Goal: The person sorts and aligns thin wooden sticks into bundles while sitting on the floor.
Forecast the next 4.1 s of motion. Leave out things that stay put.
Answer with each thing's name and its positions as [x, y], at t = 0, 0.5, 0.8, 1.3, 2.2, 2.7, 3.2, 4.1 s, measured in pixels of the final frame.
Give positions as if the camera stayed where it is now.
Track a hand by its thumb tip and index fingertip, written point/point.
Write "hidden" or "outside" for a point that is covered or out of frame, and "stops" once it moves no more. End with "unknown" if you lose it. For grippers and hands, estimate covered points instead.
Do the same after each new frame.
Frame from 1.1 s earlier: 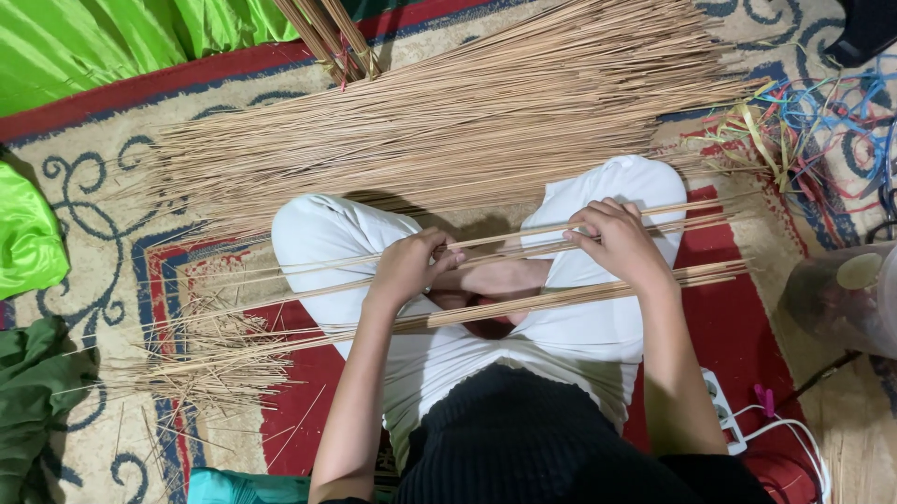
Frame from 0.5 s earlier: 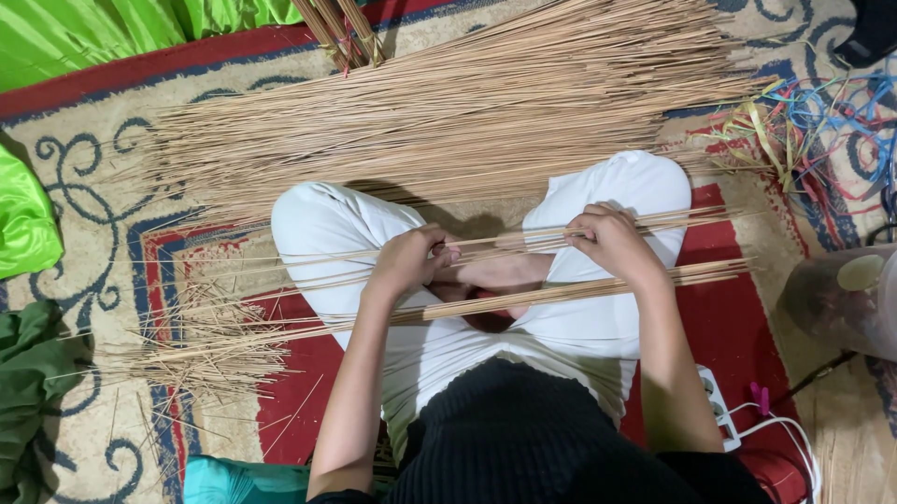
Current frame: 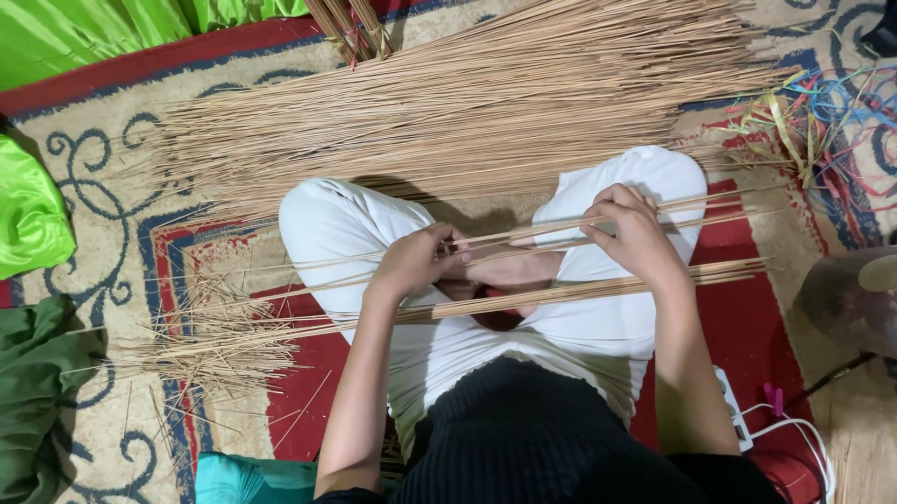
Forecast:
small bundle of thin wooden sticks: [505, 239] [503, 239] [504, 241] [502, 245] [502, 245] [503, 243] [505, 257] [510, 229]
left hand: [467, 261]/[459, 247] [465, 250]/[464, 250] [465, 246]/[463, 256] [462, 255]/[465, 247] [477, 277]/[465, 261] [475, 274]/[456, 256] [460, 275]/[453, 266] [464, 251]/[455, 237]
right hand: [587, 233]/[585, 222] [592, 231]/[586, 223] [593, 234]/[583, 229] [594, 241]/[582, 236] [586, 248]/[582, 232] [592, 237]/[595, 225] [596, 251]/[590, 235] [577, 243]/[578, 225]

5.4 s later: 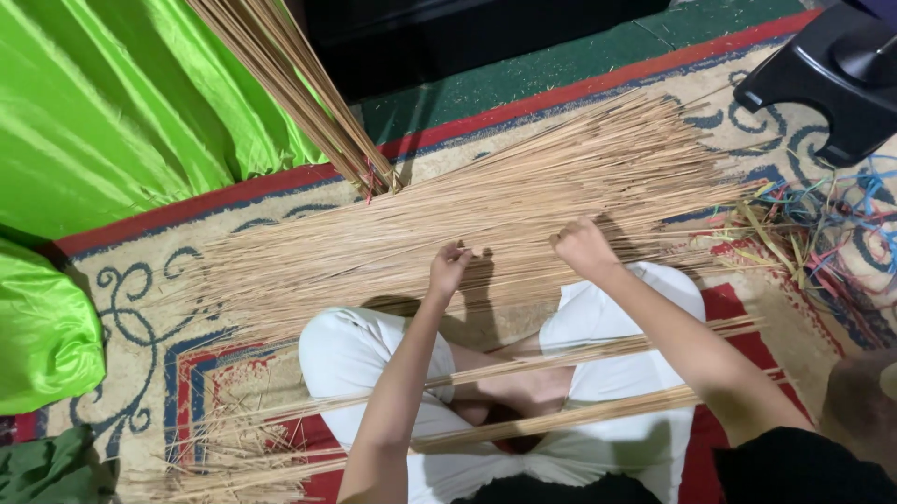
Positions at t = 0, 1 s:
left hand: [472, 251]/[456, 244] [399, 290]/[383, 304]
right hand: [561, 241]/[558, 243] [735, 271]/[743, 272]

